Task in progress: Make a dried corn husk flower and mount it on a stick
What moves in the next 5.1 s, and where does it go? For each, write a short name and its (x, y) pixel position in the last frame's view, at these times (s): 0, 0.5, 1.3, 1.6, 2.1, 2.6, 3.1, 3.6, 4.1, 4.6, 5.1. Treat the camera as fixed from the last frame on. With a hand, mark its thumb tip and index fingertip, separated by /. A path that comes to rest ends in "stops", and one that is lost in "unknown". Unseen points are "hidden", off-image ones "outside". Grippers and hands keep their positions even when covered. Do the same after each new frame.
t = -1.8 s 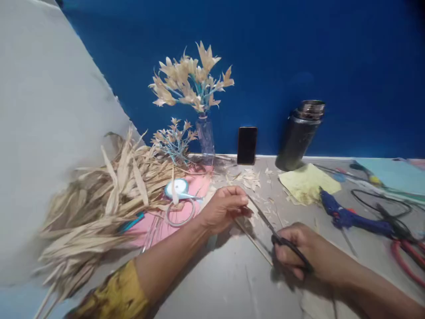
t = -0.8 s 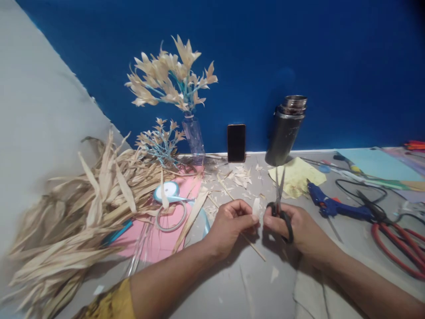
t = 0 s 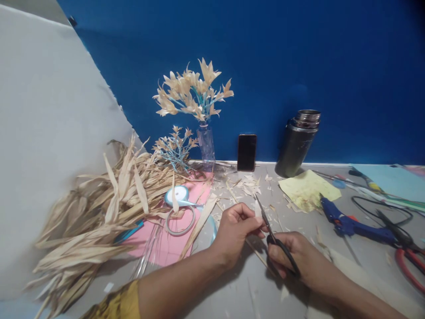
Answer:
black-handled scissors: (272, 235) (272, 235) (273, 235) (274, 231) (299, 219) (299, 219) (308, 211) (309, 212) (296, 221) (272, 240) (272, 241)
small corn husk petal: (258, 211) (257, 212) (257, 211) (260, 214) (275, 234) (278, 235) (278, 236) (272, 225) (273, 232) (252, 212) (251, 208)
left hand: (265, 219)/(254, 221) (267, 219)/(254, 221) (265, 221)/(252, 221) (268, 222)/(255, 223) (283, 245)/(271, 243) (289, 246)/(275, 244) (283, 246)/(273, 244) (281, 234)/(267, 232) (275, 228)/(270, 233) (255, 208)/(245, 210) (255, 208)/(247, 211)
right hand: (259, 248)/(281, 269) (262, 249)/(285, 269) (262, 252)/(283, 271) (264, 244)/(285, 266) (275, 232)/(279, 228) (275, 236)/(279, 232) (287, 228)/(287, 230) (281, 224)/(284, 223) (275, 237)/(278, 231) (261, 256)/(273, 272) (263, 257)/(285, 281)

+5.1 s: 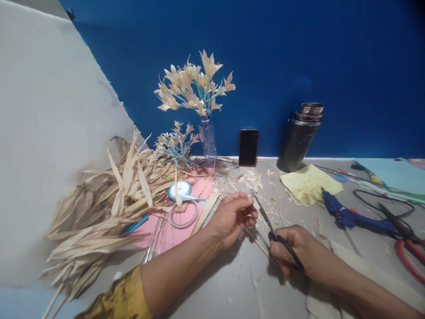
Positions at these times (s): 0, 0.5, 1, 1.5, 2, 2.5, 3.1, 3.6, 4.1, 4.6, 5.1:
black-handled scissors: (273, 232) (286, 218) (305, 211) (272, 225) (273, 227) (283, 216) (302, 213) (288, 219) (274, 230) stops
small corn husk petal: (252, 200) (256, 204) (276, 227) (263, 203) (263, 203) (264, 206) (274, 222) (268, 215) (259, 207) stops
left hand: (257, 200)/(248, 203) (263, 207)/(253, 205) (280, 236)/(271, 232) (268, 209)/(260, 214) (270, 211)/(262, 215) (271, 212)/(261, 213) (275, 224)/(267, 223) (276, 220)/(267, 224) (266, 213)/(258, 214) stops
right hand: (264, 247)/(286, 269) (267, 231)/(274, 234) (278, 221)/(281, 220) (265, 230)/(268, 257) (261, 234)/(278, 261) (271, 219)/(274, 244) (277, 225)/(282, 221) (268, 231)/(276, 234) (262, 241)/(281, 263) (264, 243)/(288, 265) (263, 242)/(286, 265)

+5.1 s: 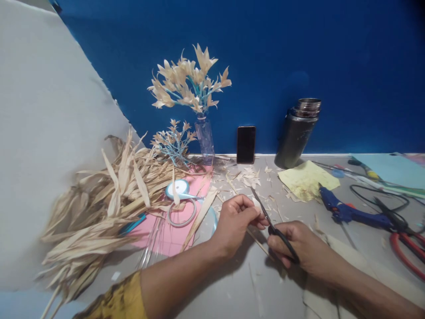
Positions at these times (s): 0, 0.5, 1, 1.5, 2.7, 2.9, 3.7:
black-handled scissors: (272, 227) (291, 209) (297, 207) (293, 209) (294, 212) (300, 217) (312, 197)
small corn husk petal: (256, 205) (271, 224) (273, 221) (276, 224) (270, 228) (277, 237) hidden
left hand: (264, 209)/(255, 210) (274, 235)/(266, 234) (281, 225)/(268, 224) (283, 231)/(271, 230) (277, 233)/(269, 232) (286, 242)/(273, 240) (263, 202)/(254, 206)
right hand: (261, 239)/(284, 261) (271, 226)/(273, 217) (274, 221)/(275, 215) (273, 229)/(276, 220) (271, 232)/(275, 223) (276, 240)/(280, 231) (293, 209)/(289, 211)

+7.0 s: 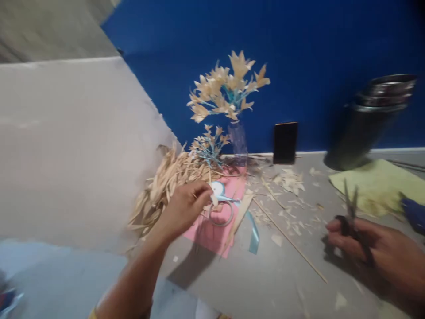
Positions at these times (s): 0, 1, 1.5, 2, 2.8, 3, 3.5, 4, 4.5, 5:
black-handled scissors: (351, 226) hidden hidden hidden (349, 232) (340, 241) (376, 215) (365, 229) (369, 233) (331, 247)
narrow corn husk strip: (271, 192) (271, 192) (278, 196) (273, 166) (336, 260) (338, 264) (355, 238) (342, 241) (346, 255) (309, 227)
left hand: (209, 190)/(211, 195) (270, 202)/(272, 207) (262, 187)/(265, 190) (274, 182)/(272, 183) (347, 259)/(325, 255) (354, 267)/(334, 266) (277, 199)/(269, 189) (349, 254)/(344, 269) (359, 271)/(356, 291) (338, 240)/(326, 233)

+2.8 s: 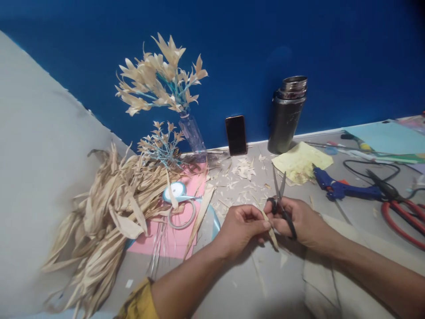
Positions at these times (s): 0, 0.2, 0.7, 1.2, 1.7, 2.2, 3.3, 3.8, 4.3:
black-handled scissors: (279, 202) (275, 212) (293, 184) (287, 197) (290, 199) (268, 219) (274, 201) (277, 203) hidden
narrow corn husk strip: (270, 229) (271, 232) (280, 206) (272, 212) (276, 224) (246, 210) hidden (211, 155) (241, 203)
left hand: (277, 225)/(265, 227) (281, 229)/(270, 234) (224, 188)/(217, 181) (277, 220)/(278, 234) (283, 231)/(285, 248) (268, 211)/(264, 208) (229, 176)/(230, 180) (205, 168)/(207, 169) (243, 191)/(247, 206)
right hand: (266, 225)/(267, 216) (272, 220)/(271, 215) (274, 197)/(281, 199) (267, 213)/(268, 210) (270, 208)/(281, 214) (261, 238)/(272, 233) (285, 204)/(285, 205) (291, 207)/(293, 214) unknown

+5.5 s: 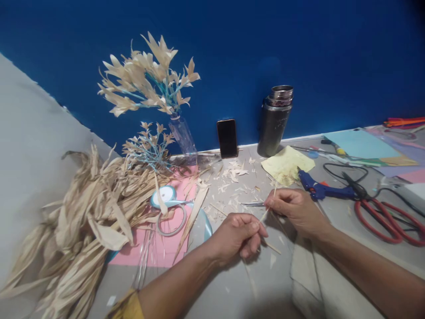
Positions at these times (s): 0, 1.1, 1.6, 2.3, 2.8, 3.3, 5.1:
black-handled scissors: (259, 205) (259, 205) (259, 205) (269, 203) (268, 204) (265, 204) (262, 214)
narrow corn husk strip: (266, 213) (275, 217) (234, 224) (231, 222) (226, 220) (218, 219) (214, 195)
left hand: (266, 224)/(267, 239) (274, 228)/(271, 233) (242, 207)/(238, 216) (240, 208)/(237, 217) (231, 206)/(232, 213) (225, 200)/(224, 210) (219, 188)/(217, 189)
right hand: (263, 199)/(274, 213) (272, 193)/(283, 210) unknown

